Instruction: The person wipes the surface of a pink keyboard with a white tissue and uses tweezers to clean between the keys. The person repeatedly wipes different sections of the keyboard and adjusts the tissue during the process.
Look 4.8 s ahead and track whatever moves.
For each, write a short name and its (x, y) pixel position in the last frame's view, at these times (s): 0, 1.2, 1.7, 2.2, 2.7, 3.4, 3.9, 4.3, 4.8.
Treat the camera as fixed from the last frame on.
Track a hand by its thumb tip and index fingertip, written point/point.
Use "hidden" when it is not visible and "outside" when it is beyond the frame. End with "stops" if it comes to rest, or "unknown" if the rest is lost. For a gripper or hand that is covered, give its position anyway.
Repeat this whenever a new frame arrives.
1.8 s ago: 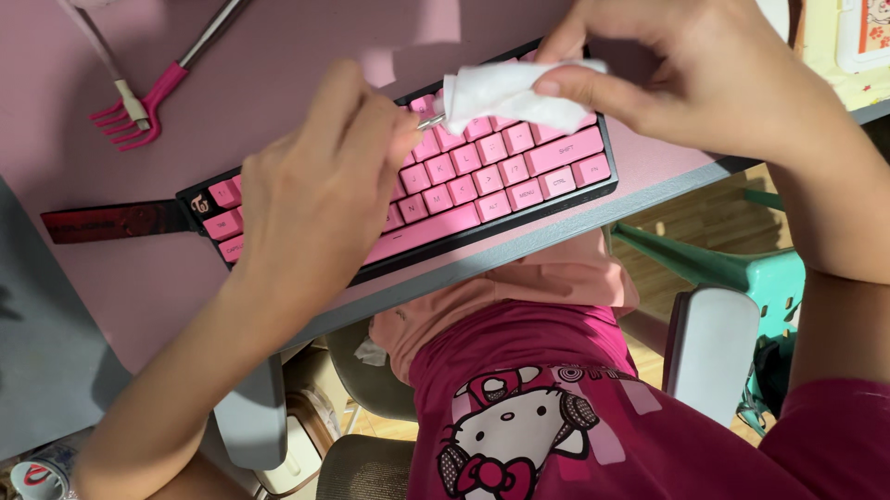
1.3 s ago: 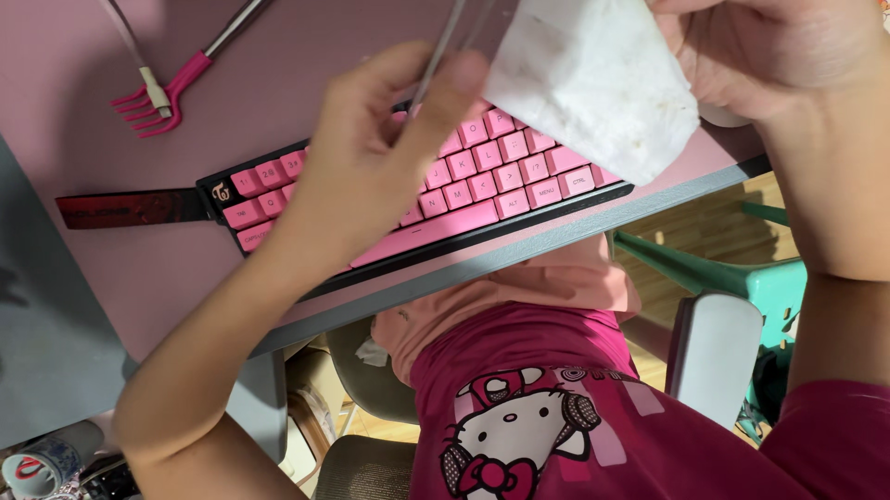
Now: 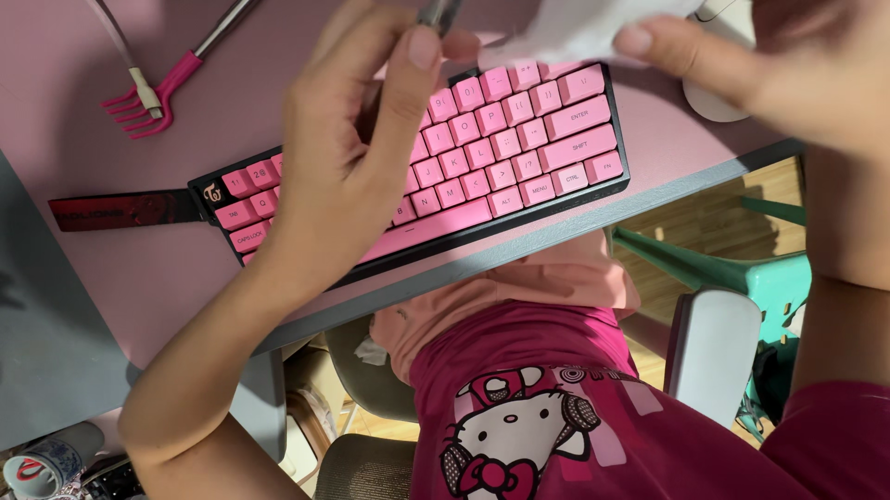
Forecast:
white tissue: (584, 25) (538, 123) (512, 140) (486, 143) (462, 144) (445, 154) (417, 161) (376, 175) (336, 190)
curved metal tweezers: (437, 17) (489, 133) (461, 145) (444, 150) (422, 158) (402, 166) (375, 168) (336, 180) (294, 196)
left hand: (416, 48)/(446, 38) (446, 161)/(452, 147) (420, 166)/(425, 155) (406, 166)/(409, 162) (395, 166)/(389, 168) (363, 190)/(366, 188) (352, 178)/(346, 181) (310, 193)/(300, 194) (270, 209)/(257, 207)
right hand: (641, 80)/(656, 46) (570, 126)/(566, 110) (548, 121)/(548, 101) (510, 119)/(501, 92) (481, 111)/(463, 102) (462, 130)/(453, 106) (436, 134)/(431, 112) (400, 150)/(392, 127) (368, 173)/(360, 146)

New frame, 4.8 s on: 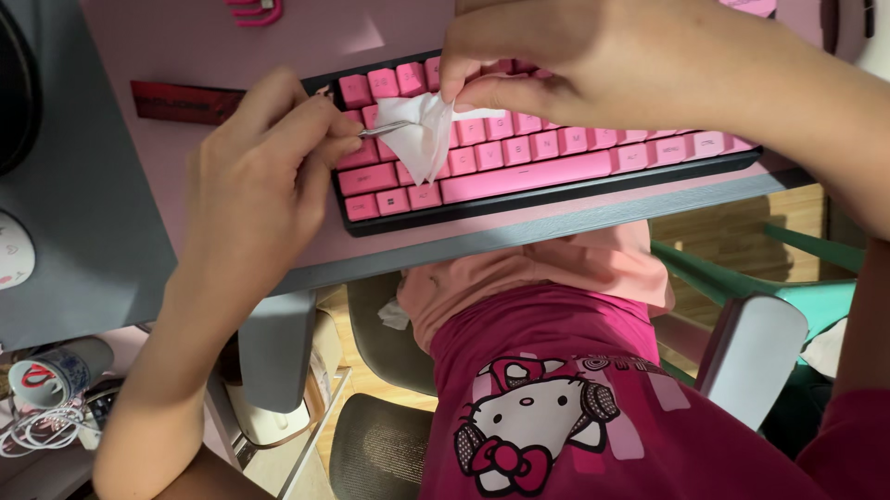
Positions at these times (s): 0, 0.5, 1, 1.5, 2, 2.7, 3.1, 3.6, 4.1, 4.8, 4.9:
white tissue: (424, 128) (406, 132) (384, 144) (355, 137) (338, 144) (334, 156) (489, 74) (560, 77) (601, 65) (609, 46) (614, 60)
curved metal tweezers: (371, 131) (359, 135) (333, 141) (304, 146) (294, 155) (219, 186) (294, 159) (424, 42) (494, 24) outside outside
left hand: (344, 140)/(333, 134) (338, 141)/(322, 150) (308, 154)/(305, 151) (279, 162)/(273, 165) (274, 174)/(268, 168) (210, 202)/(198, 202) (342, 124)/(362, 111) (499, 85)/(475, 60) (571, 102)/(541, 54) (613, 66)/(605, 26) (604, 55)/(594, 26)
right hand: (463, 114)/(458, 83) (432, 115)/(425, 85) (421, 142)/(407, 120) (385, 122)/(383, 111) (383, 150)/(362, 129) (367, 145)/(354, 125) (521, 36)/(502, 44) (642, 49)/(606, 25) (652, 50)/(683, 32) (683, 77)/(680, 11) (711, 48)/outside

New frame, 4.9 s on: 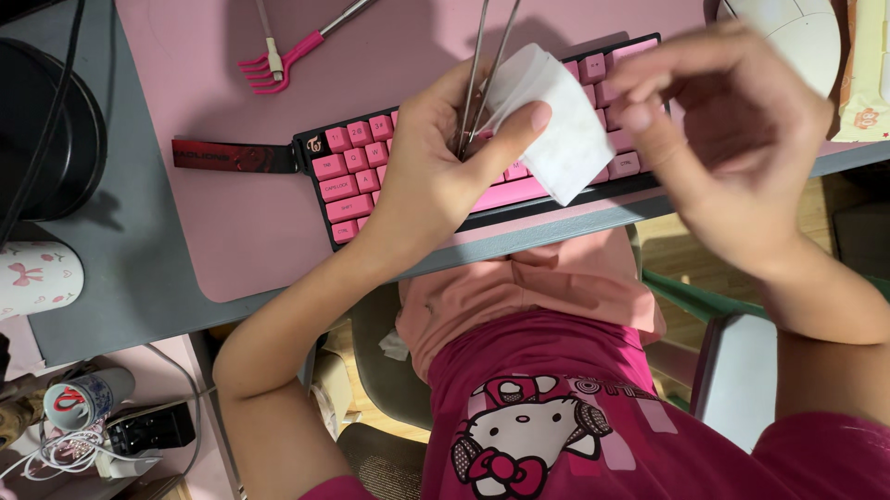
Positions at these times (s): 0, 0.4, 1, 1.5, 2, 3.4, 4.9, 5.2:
white tissue: (551, 122) (593, 111) (618, 85) (615, 86) (604, 91) (588, 107) (552, 108) (538, 106)
curved metal tweezers: (484, 75) (502, 81) (540, 80) (604, 68) (589, 121) (579, 131) (545, 143) (537, 140)
left hand: (541, 120)/(534, 98) (546, 131)/(539, 109) (551, 118)/(569, 106) (605, 110)/(587, 63) (576, 145)/(587, 112) (530, 154)/(554, 130) (487, 163)/(518, 145) (486, 162)/(513, 144)
right hand: (619, 112)/(626, 56) (636, 117)/(641, 96) (698, 97)/(675, 93) (688, 110)/(656, 100) (651, 99)/(656, 71) (680, 119)/(699, 91) (704, 103)/(692, 78) (611, 156)/(612, 105)

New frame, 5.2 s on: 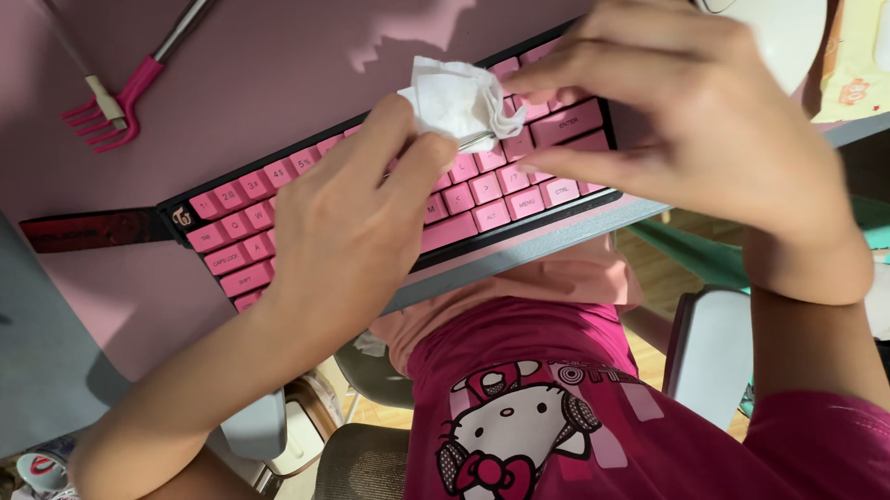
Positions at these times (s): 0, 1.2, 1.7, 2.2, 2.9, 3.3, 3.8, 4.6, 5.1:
white tissue: (462, 103) (400, 120) (377, 123) (431, 106) (388, 111) (391, 116) (406, 126) stops
curved metal tweezers: (467, 142) (390, 170) (304, 195) (301, 177) (357, 175) (367, 176) (394, 186) (400, 171) (403, 171)
left hand: (415, 172)/(439, 151) (352, 198)/(371, 176) (302, 191)/(302, 172) (299, 182)/(289, 162) (360, 185)/(345, 171) (367, 185)/(353, 171) (367, 204)/(377, 175) (376, 192)/(381, 177) (372, 192)/(377, 181)
right hand: (554, 148)/(545, 91) (466, 131)/(462, 119) (443, 139)/(428, 127) (494, 60)/(471, 49) (469, 131)/(452, 113) (457, 150)/(453, 99) (480, 135)/(471, 111) (474, 135)/(468, 84) (462, 136)/(439, 76)

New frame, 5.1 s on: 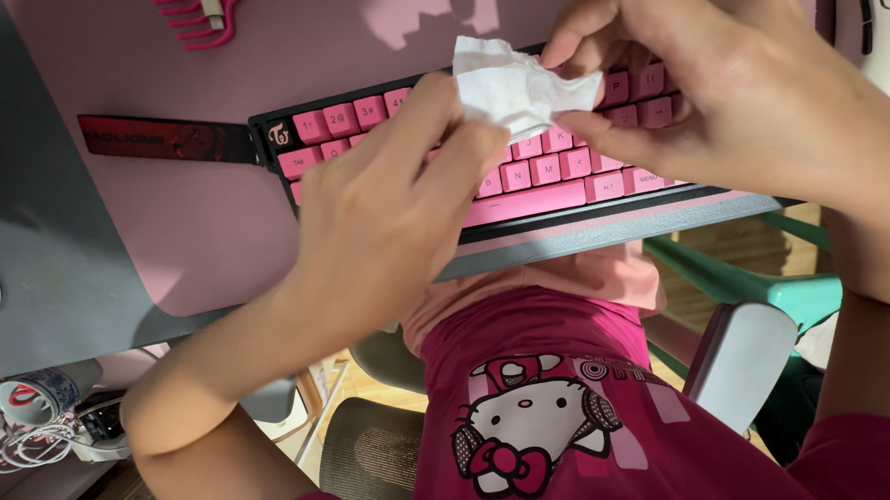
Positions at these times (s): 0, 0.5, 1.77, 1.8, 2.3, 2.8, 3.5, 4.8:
white tissue: (517, 89) (510, 85) (429, 115) (430, 116) (385, 128) (347, 134) (315, 146) (470, 163)
curved metal tweezers: (515, 133) (507, 127) (419, 153) (419, 153) (376, 164) (344, 173) (311, 177) (406, 203)
left hand: (471, 151)/(487, 139) (455, 142)/(469, 143) (397, 175)/(406, 158) (390, 179)/(402, 161) (357, 187)/(351, 178) (322, 193)/(319, 185) (296, 198)/(305, 182) (443, 193)/(420, 180)
right hand: (567, 109)/(568, 37) (576, 121)/(561, 58) (561, 129)/(553, 78) (562, 128)/(553, 77) (551, 123)/(544, 79) (548, 135)/(544, 97) (372, 176)/(363, 134) (524, 90)/(467, 91)

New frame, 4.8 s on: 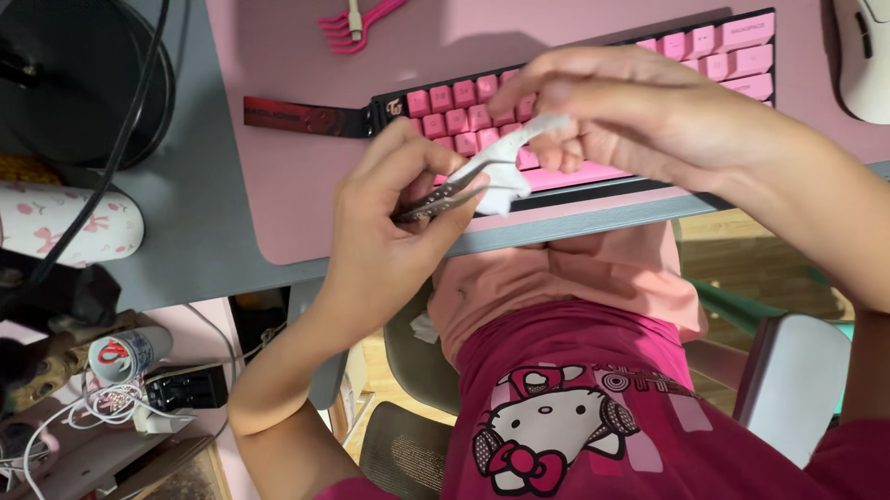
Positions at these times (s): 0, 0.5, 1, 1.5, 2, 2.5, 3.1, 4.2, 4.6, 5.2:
white tissue: (503, 164) (557, 178) (692, 53) (781, 129) (808, 237) (809, 259) (817, 242) (742, 211) (703, 158) (601, 128)
curved metal tweezers: (445, 197) (490, 188) (419, 51) (420, 128) (442, 147) (456, 155) (470, 163) (481, 111) (485, 106) (480, 83)
pink keyboard with black frame and strap: (578, 118) (578, 118) (578, 118) (609, 151) (601, 225) (604, 239) (606, 232) (622, 148) (615, 140) (616, 141)
left hand: (478, 190)/(459, 178) (526, 198)/(507, 191) (455, 44)/(430, 51) (432, 128)/(411, 117) (484, 177)/(433, 140) (491, 188)/(445, 156) (482, 180)/(462, 146) (499, 117)/(473, 122) (503, 104)/(484, 109) (497, 82)/(479, 95)
right hand: (553, 101)/(504, 104) (578, 199)/(567, 147) (710, 58)/(724, 46) (769, 114)/(766, 90) (742, 229)/(739, 234) (756, 257)/(759, 260) (753, 247)/(730, 222) (697, 220)/(687, 187) (714, 160)/(694, 136) (623, 185)/(608, 118)

